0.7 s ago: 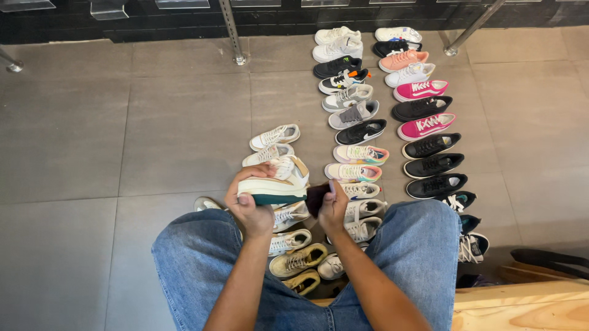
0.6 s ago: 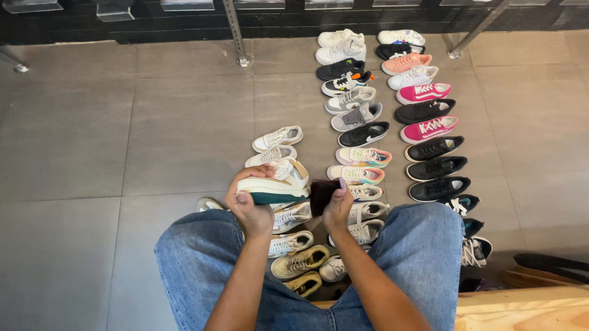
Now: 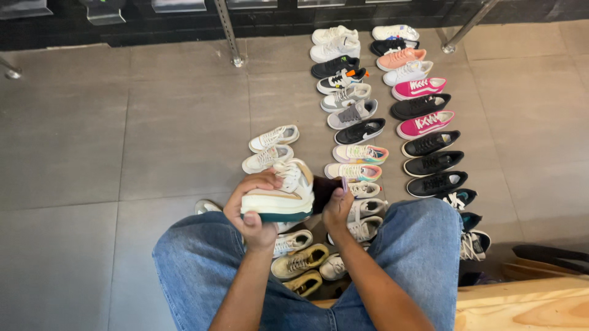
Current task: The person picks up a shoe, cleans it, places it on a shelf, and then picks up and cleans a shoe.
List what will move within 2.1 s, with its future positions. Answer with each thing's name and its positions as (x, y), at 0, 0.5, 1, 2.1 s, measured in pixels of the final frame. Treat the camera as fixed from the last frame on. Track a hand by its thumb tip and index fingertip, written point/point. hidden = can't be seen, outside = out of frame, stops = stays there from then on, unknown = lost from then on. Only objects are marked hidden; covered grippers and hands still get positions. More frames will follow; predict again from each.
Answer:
white sneaker with green sole: (280, 196) (273, 195) (280, 191) (264, 206)
purple brush with dark bristles: (328, 191) (326, 197) (337, 208) (314, 207)
left hand: (250, 222)/(275, 194) (245, 218)/(270, 193) (267, 210)/(282, 192) (214, 214)/(254, 197)
right hand: (343, 200)/(327, 197) (339, 214)/(328, 200) (355, 233)/(332, 204) (321, 176)/(323, 189)

